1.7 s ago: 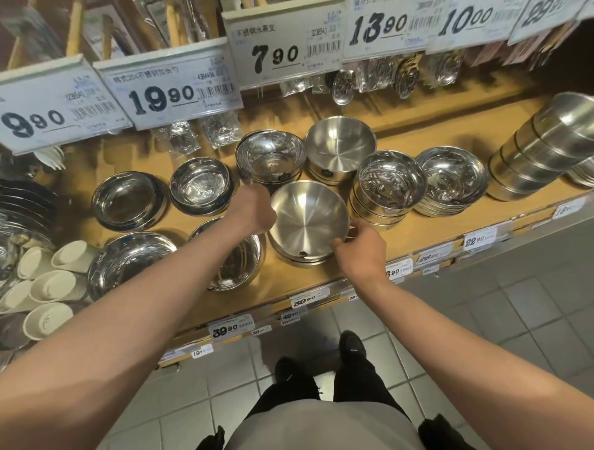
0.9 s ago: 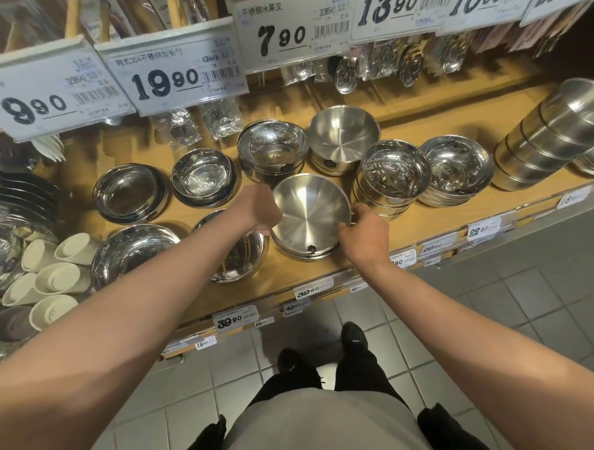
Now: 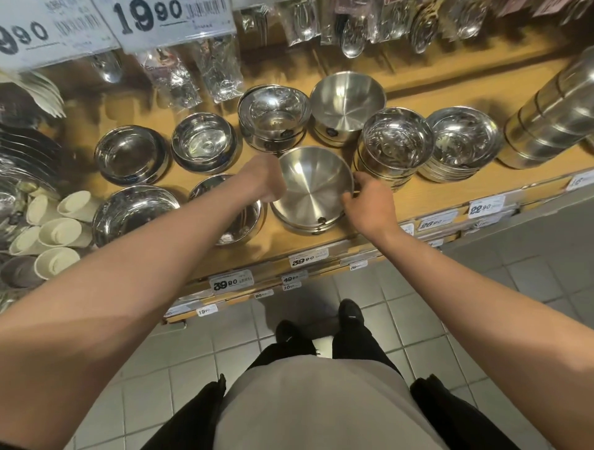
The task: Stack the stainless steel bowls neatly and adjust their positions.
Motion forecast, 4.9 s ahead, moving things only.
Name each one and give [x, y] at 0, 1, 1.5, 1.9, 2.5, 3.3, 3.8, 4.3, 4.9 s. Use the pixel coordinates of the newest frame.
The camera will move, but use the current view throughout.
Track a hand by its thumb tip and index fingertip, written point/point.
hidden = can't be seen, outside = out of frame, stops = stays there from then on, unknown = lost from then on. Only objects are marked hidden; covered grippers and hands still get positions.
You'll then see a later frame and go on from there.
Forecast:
wide brushed steel bowl: [312, 188] [308, 188] [304, 191] [306, 191] [309, 208] stops
wide brushed steel bowl: [347, 104] [347, 104] [347, 104] [347, 104] [347, 104] [368, 86] [441, 62] [484, 51] [494, 53]
small shiny wide-rimmed steel bowl: hidden hidden hidden hidden hidden [467, 35] [467, 35] [467, 35] [441, 40]
left hand: [264, 187]/[271, 191] [266, 185]/[266, 178] [261, 186]/[267, 166] [274, 172]/[261, 158] [315, 118]/[318, 121] [297, 145]/[303, 143] [317, 137]/[325, 133] [333, 128]/[330, 140] [352, 119]/[332, 136]
right hand: [349, 194]/[347, 184] [348, 192]/[347, 185] [345, 197]/[346, 196] [350, 185]/[356, 192] [406, 73]/[405, 87] [396, 92]/[396, 94] [462, 70]/[462, 80] [508, 74]/[506, 81] [517, 81]/[511, 86]

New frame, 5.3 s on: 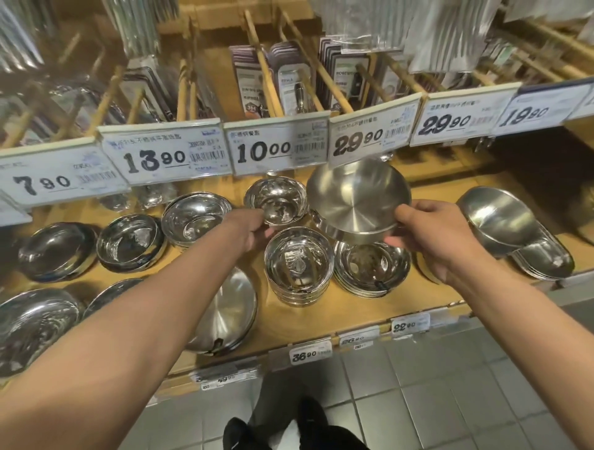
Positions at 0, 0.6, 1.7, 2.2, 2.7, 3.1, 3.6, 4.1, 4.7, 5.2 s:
wide brushed steel bowl: [358, 198] [330, 201] [197, 293] [202, 298] [206, 299] [207, 300] [202, 305] [206, 303] stops
small shiny wide-rimmed steel bowl: [276, 201] [250, 227] outside outside outside [17, 400] [40, 382] [244, 340] [438, 273] [416, 259]
left hand: [269, 215]/[268, 216] [233, 227]/[234, 226] [29, 385]/[32, 382] [38, 385]/[36, 375] [47, 377]/[46, 368] [57, 370]/[57, 359] [66, 366]/[67, 357] [236, 316]/[242, 306] [376, 269]/[376, 266] [367, 262]/[361, 260]
right hand: [392, 215]/[387, 216] [367, 212]/[363, 217] [240, 276]/[232, 267] [238, 272]/[230, 266] [238, 273]/[237, 267] [237, 274]/[240, 258] [229, 268]/[237, 262] [309, 292]/[313, 274] [439, 261]/[445, 253] [410, 260]/[415, 261]

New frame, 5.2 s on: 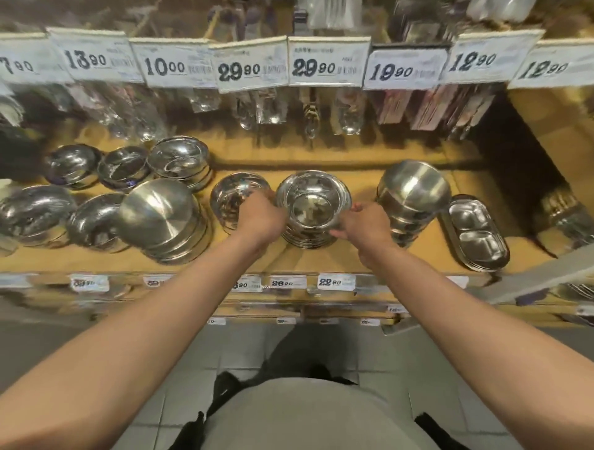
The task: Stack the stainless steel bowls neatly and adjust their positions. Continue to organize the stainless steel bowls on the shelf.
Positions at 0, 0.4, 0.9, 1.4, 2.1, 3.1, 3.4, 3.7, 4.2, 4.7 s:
wide brushed steel bowl: [173, 243] [173, 243] [173, 243] [173, 243] [173, 243] [173, 243] [173, 243] [165, 252] stops
small shiny wide-rimmed steel bowl: [313, 199] [313, 206] [311, 208] [310, 208] [309, 207] [294, 208] stops
left hand: [289, 206]/[288, 205] [288, 226]/[282, 200] [289, 227]/[283, 207] [284, 229]/[280, 205] [283, 228]/[281, 215] [112, 219]/[119, 228] [118, 219]/[133, 223] [119, 212]/[128, 223] [120, 212]/[134, 220] [127, 208]/[138, 215]
right hand: [337, 218]/[338, 217] [339, 215]/[339, 215] [342, 217]/[334, 229] [345, 219]/[336, 224] [336, 209]/[340, 201] [171, 221]/[183, 216] [180, 219]/[195, 214] [183, 218]/[189, 220] [191, 221]/[185, 229] [188, 219]/[185, 226]

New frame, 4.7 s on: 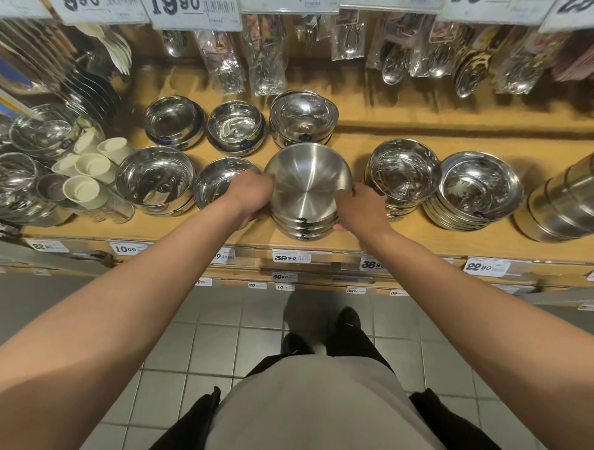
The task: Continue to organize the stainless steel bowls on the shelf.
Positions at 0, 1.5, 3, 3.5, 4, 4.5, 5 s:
left hand: [267, 177]/[273, 184] [265, 193]/[272, 196] [267, 179]/[274, 184] [245, 175]/[252, 184] [180, 201]/[187, 206] [108, 206]/[117, 208] [138, 198]/[142, 201]
right hand: [341, 193]/[335, 200] [354, 196]/[348, 191] [350, 195]/[350, 182] [351, 183]/[356, 175] [302, 177]/[301, 163] [240, 214]/[244, 196] [230, 212]/[245, 213]

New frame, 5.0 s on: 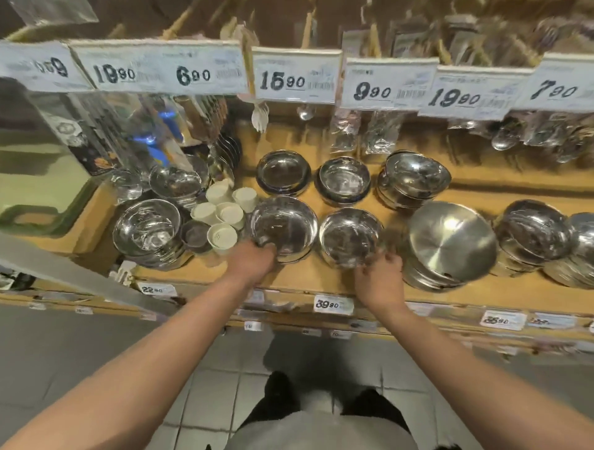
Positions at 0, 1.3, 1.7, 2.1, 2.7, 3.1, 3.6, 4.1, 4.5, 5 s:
polished straight-sided steel bowl: [282, 228] [314, 226] [354, 208] [351, 224] [347, 228] [351, 238] stops
left hand: [273, 246]/[274, 249] [291, 245]/[293, 248] [330, 210]/[324, 229] [326, 193]/[320, 209] [316, 221]/[319, 222] [316, 232]/[320, 236] [318, 235]/[319, 237] [319, 232]/[315, 237] [322, 235]/[323, 237] [319, 235]/[313, 246]
right hand: [360, 262]/[367, 264] [370, 238]/[381, 241] [377, 224]/[379, 219] [394, 226]/[390, 224] [371, 234]/[374, 238] [371, 255]/[369, 260] [378, 257]/[377, 253] [378, 258]/[380, 251] [378, 257]/[380, 250] [376, 252]/[376, 242]

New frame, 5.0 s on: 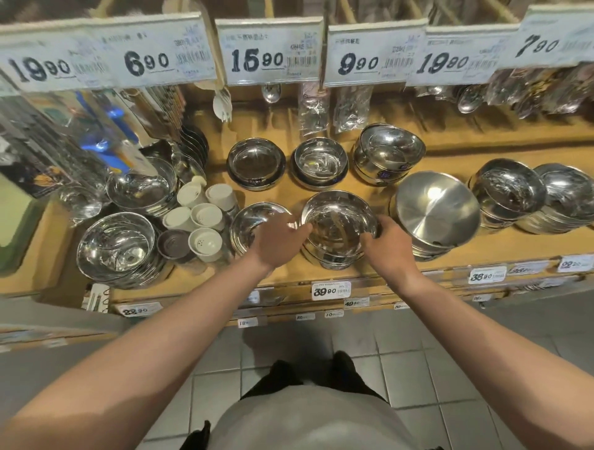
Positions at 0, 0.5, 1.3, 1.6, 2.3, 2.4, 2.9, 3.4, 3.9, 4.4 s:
polished straight-sided steel bowl: [338, 225] [337, 225] [336, 224] [313, 223] [289, 229] stops
polished straight-sided steel bowl: [333, 259] [333, 259] [336, 257] [314, 253] [288, 254] stops
small shiny wide-rimmed steel bowl: [260, 229] [260, 229] [258, 215] [252, 199] [311, 174] [349, 171] [534, 179] [592, 175] [577, 185] [572, 186]
left hand: [308, 224]/[303, 236] [262, 260]/[264, 260] [260, 242]/[261, 239] [242, 229]/[244, 231] [294, 196]/[295, 199] [324, 192]/[329, 195] [501, 187]/[502, 191] [577, 190]/[567, 183] [567, 199]/[564, 206] [563, 204]/[557, 207]
right hand: [367, 232]/[365, 222] [369, 221]/[373, 212] [363, 230]/[360, 218] [340, 227]/[336, 218] [375, 202]/[371, 197] [409, 195]/[401, 189] [581, 198]/[571, 185] outside outside outside

